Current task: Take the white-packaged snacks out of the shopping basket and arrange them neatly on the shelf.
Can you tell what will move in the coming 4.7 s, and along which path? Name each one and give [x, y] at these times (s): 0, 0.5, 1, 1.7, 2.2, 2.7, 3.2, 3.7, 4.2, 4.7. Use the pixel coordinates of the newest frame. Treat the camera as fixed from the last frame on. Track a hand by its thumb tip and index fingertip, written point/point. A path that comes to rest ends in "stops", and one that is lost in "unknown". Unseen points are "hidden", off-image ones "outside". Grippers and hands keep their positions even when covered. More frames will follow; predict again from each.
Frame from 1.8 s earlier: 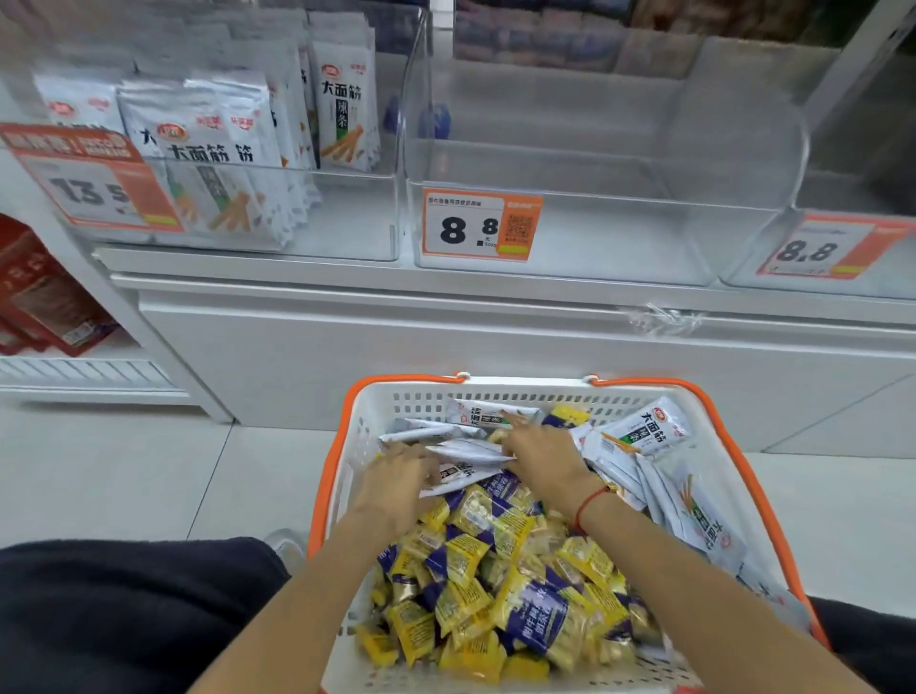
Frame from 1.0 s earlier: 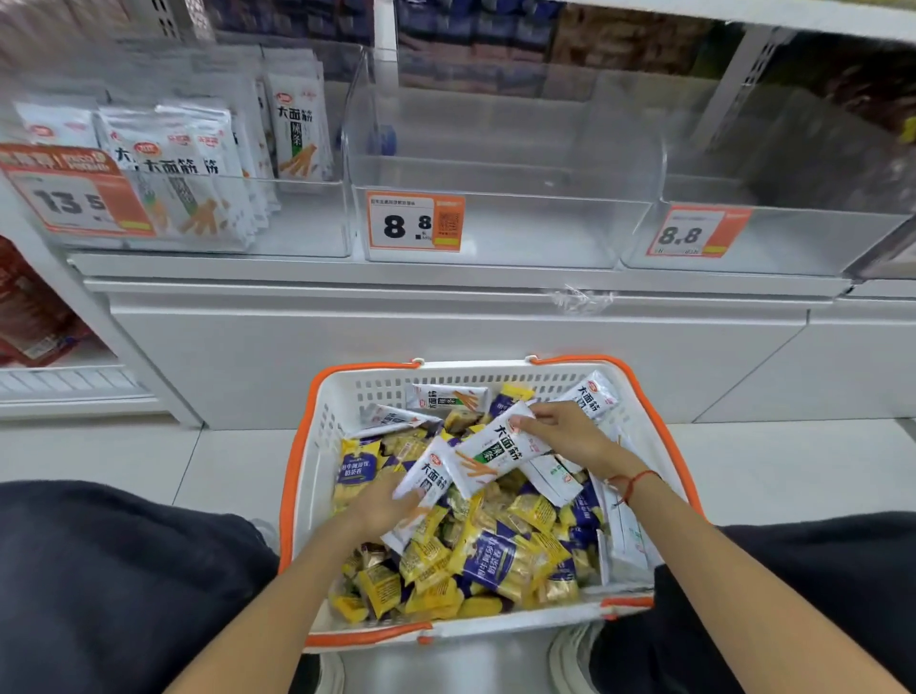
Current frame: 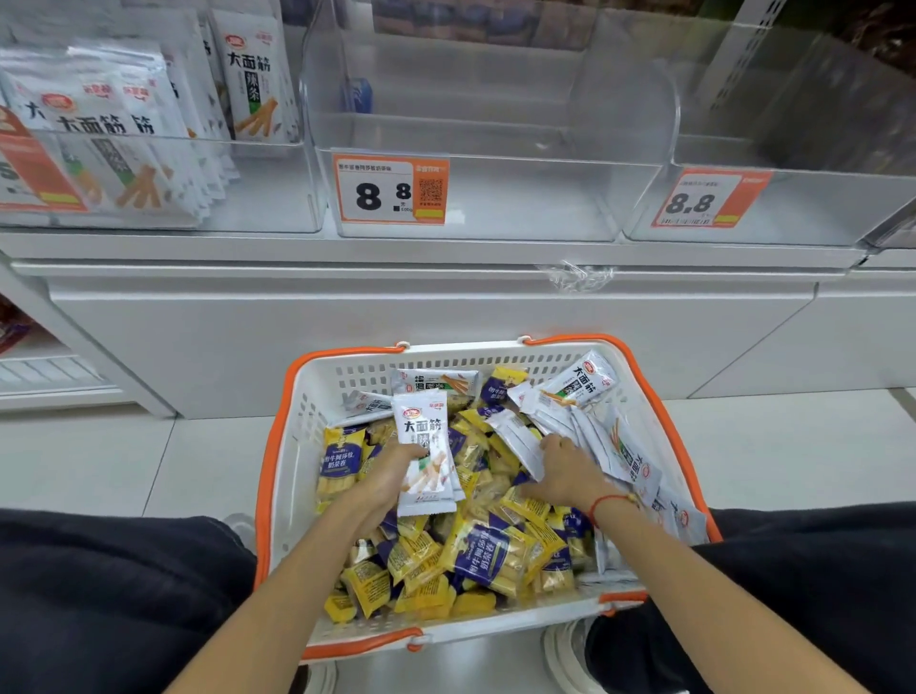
white snack packet: [424, 451] [402, 434] [445, 440] hidden hidden hidden hidden hidden hidden hidden
white snack packet: [518, 441] [480, 432] [471, 510] [439, 480] [378, 446] [389, 440] hidden hidden hidden hidden
white snack packet: [437, 382] [437, 382] [437, 382] [437, 382] [422, 395] [429, 411] [390, 352] [216, 128] [188, 18] [246, 79]
left hand: [424, 450]/[425, 445] [397, 419]/[401, 417] [443, 440]/[441, 435] [445, 472]/[458, 478] [371, 418]/[372, 428] [387, 411]/[375, 426] [374, 333]/[396, 337] [196, 114]/[256, 127] outside [232, 66]/[221, 8]
right hand: [516, 490]/[546, 451] [485, 445]/[466, 435] [478, 482]/[460, 484] [432, 417]/[431, 406] [438, 391]/[446, 379] [438, 403]/[448, 431] [403, 346]/[414, 329] [230, 142]/[191, 118] [194, 41]/[207, 10] [238, 122]/[294, 45]

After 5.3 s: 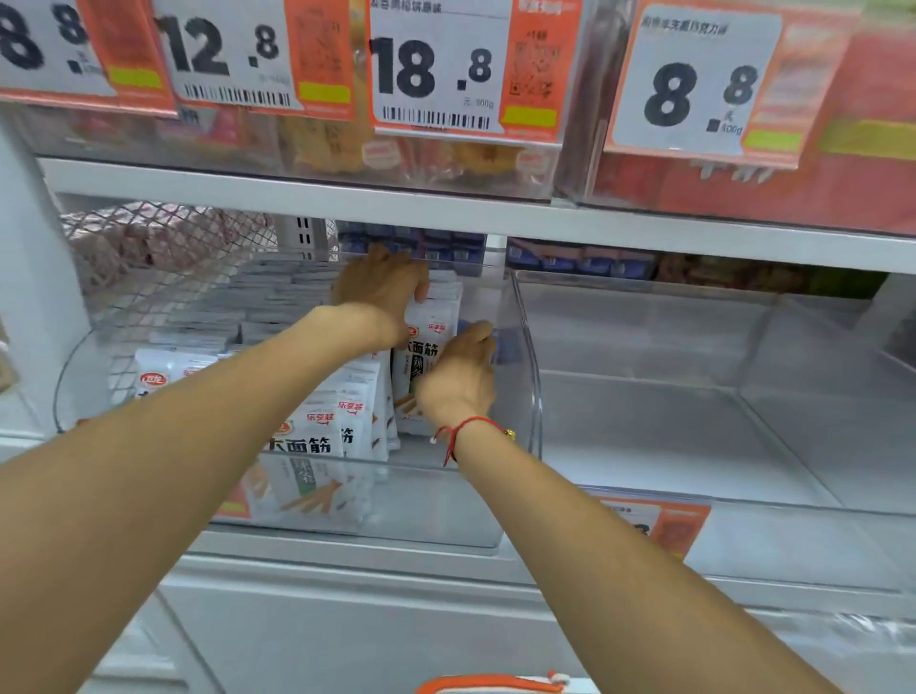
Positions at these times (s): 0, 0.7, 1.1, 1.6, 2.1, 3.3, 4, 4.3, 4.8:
white snack packet: [426, 351] [425, 348] [421, 377] stops
left hand: [402, 337]/[417, 301] [391, 326]/[414, 326] [400, 332]/[416, 300] [512, 692]/[531, 674] outside outside outside outside outside
right hand: [433, 383]/[467, 339] [413, 403]/[413, 408] [447, 430]/[442, 393] outside outside outside outside outside outside

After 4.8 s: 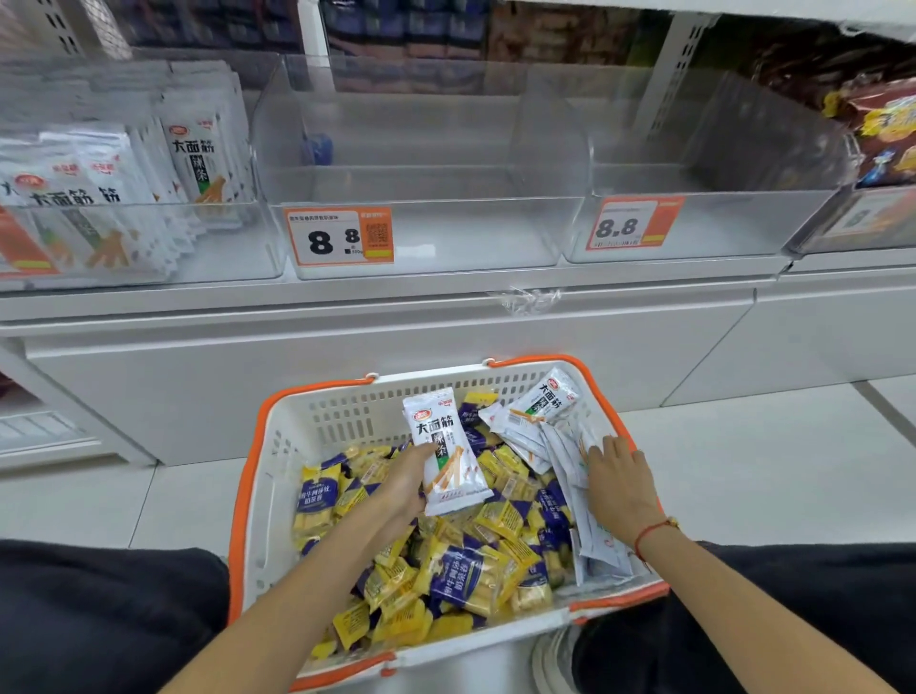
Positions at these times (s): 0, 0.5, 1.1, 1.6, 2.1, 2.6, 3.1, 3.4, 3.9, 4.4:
white snack packet: [444, 451] [424, 446] [447, 455] hidden hidden hidden hidden hidden hidden hidden
white snack packet: hidden [533, 451] [475, 477] [471, 477] [436, 458] [440, 457] hidden hidden hidden hidden
white snack packet: hidden hidden [598, 526] [598, 526] [580, 489] [501, 527] [464, 487] [410, 424] [190, 233] [79, 74]
left hand: [435, 447]/[449, 447] [418, 436]/[427, 437] [447, 444]/[473, 468] [476, 473]/[489, 485] [435, 452]/[446, 460] [437, 446]/[452, 460] [453, 438]/[484, 464] [427, 409]/[436, 427] [224, 233]/[261, 249] [125, 113]/[114, 78]
right hand: [595, 478]/[594, 455] [557, 440]/[541, 426] [482, 435]/[486, 402] [471, 424]/[475, 402] [575, 540]/[576, 527] [528, 491]/[504, 484] [471, 450]/[478, 418] [416, 378]/[440, 342] [240, 260]/[228, 239] [144, 132]/[157, 92]

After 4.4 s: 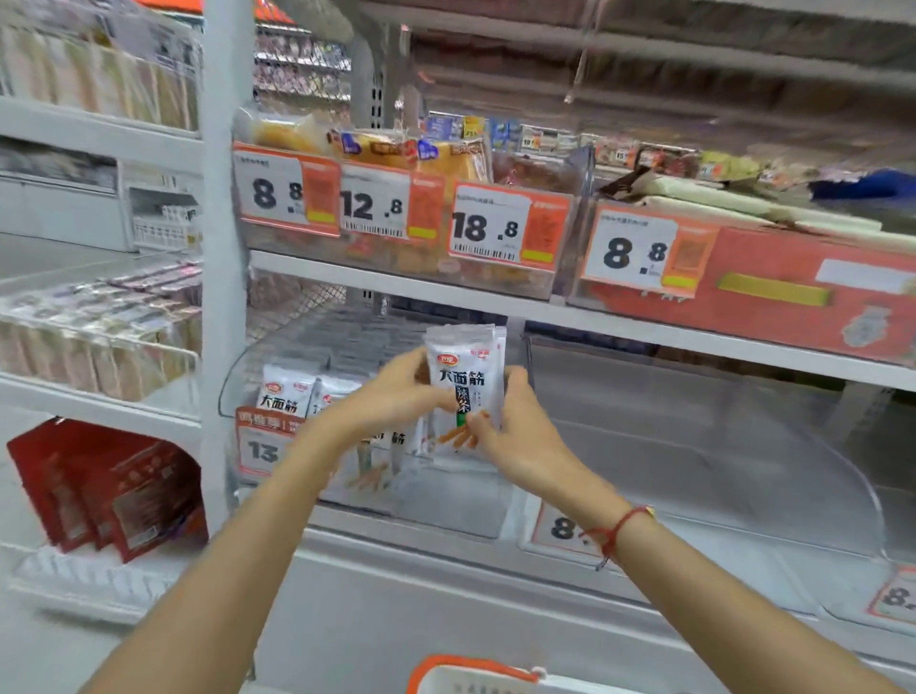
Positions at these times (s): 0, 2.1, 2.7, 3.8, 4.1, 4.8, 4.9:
white snack packet: [464, 386] [459, 409] [457, 435] stops
left hand: [460, 401]/[461, 374] [436, 407]/[436, 401] [468, 410]/[477, 401] outside outside outside outside
right hand: [464, 414]/[480, 384] [469, 470]/[455, 462] [540, 555]/[516, 531] outside outside outside outside

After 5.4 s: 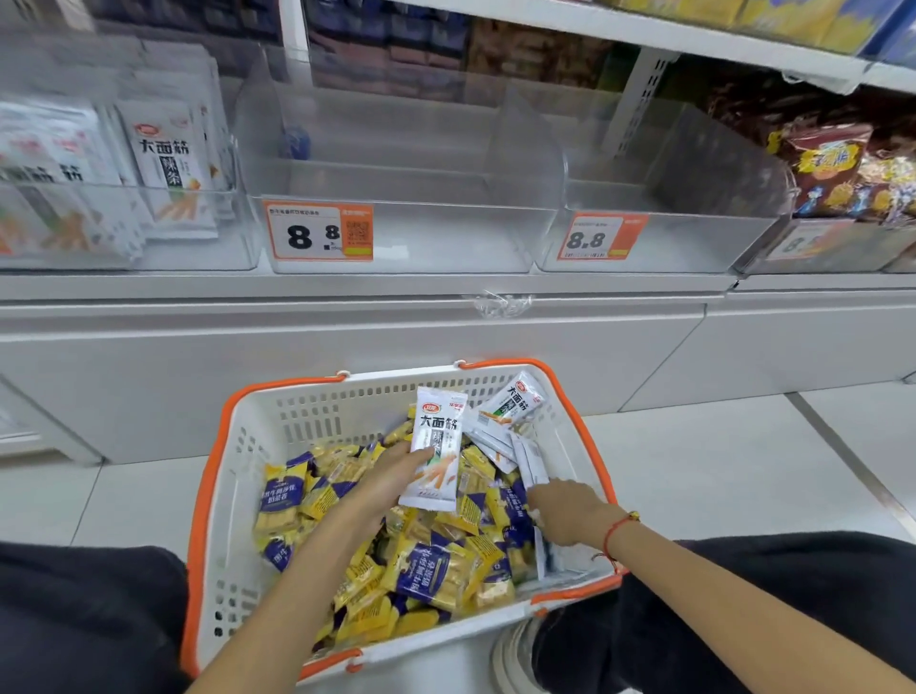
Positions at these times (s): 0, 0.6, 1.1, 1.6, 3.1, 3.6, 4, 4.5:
white snack packet: [570, 551] [459, 469] [441, 461] [390, 430] hidden hidden hidden hidden
white snack packet: [530, 461] [530, 461] [528, 459] [499, 475] [392, 445] [352, 443] [375, 458] hidden
white snack packet: [490, 436] [490, 436] [490, 436] [490, 436] [475, 431] [413, 429] [421, 515] [390, 470]
left hand: [435, 448]/[438, 446] [448, 447]/[456, 461] [443, 452]/[443, 454] [398, 417]/[385, 421] [394, 452]/[404, 456] [349, 426]/[361, 437] [384, 460]/[398, 472] [387, 445]/[402, 463]
right hand: [548, 518]/[533, 503] [477, 431]/[485, 401] [512, 501]/[531, 504] [520, 473]/[510, 475] [491, 471]/[489, 443] [434, 448]/[411, 427] [444, 488]/[412, 483] [380, 425]/[389, 365]

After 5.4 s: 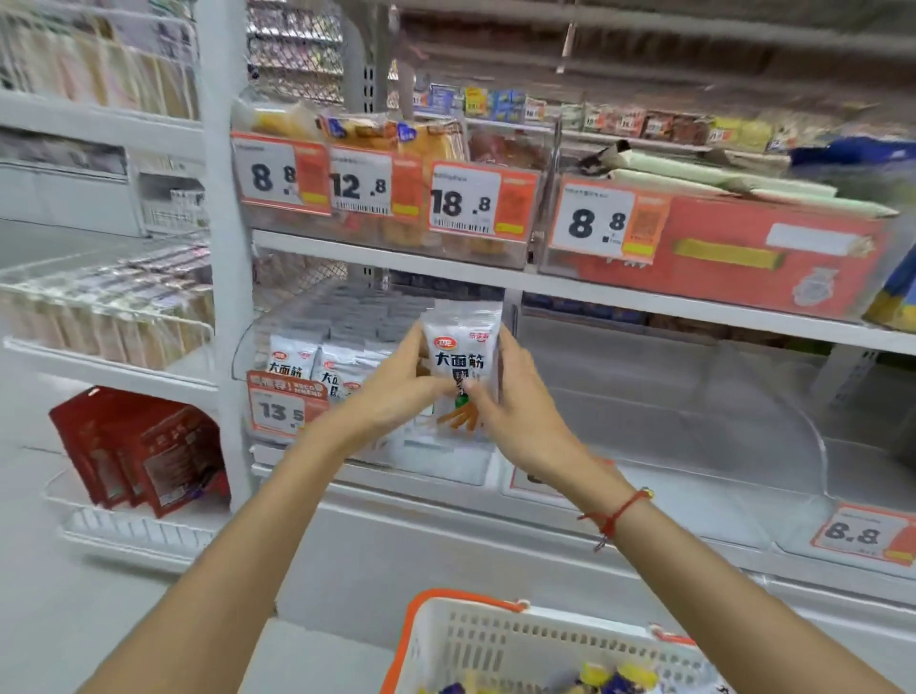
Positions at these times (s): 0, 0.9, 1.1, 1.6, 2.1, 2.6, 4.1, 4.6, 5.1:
white snack packet: [462, 375] [434, 410] [433, 413] [430, 412] [426, 405] stops
left hand: [465, 382]/[465, 338] [409, 378]/[432, 339] [410, 374]/[428, 337] [412, 365]/[431, 334] [486, 489]/[490, 473] outside outside outside outside
right hand: [466, 379]/[471, 321] [431, 407]/[471, 360] [442, 405]/[454, 351] [436, 407]/[452, 357] [556, 557]/[541, 554] outside outside outside outside

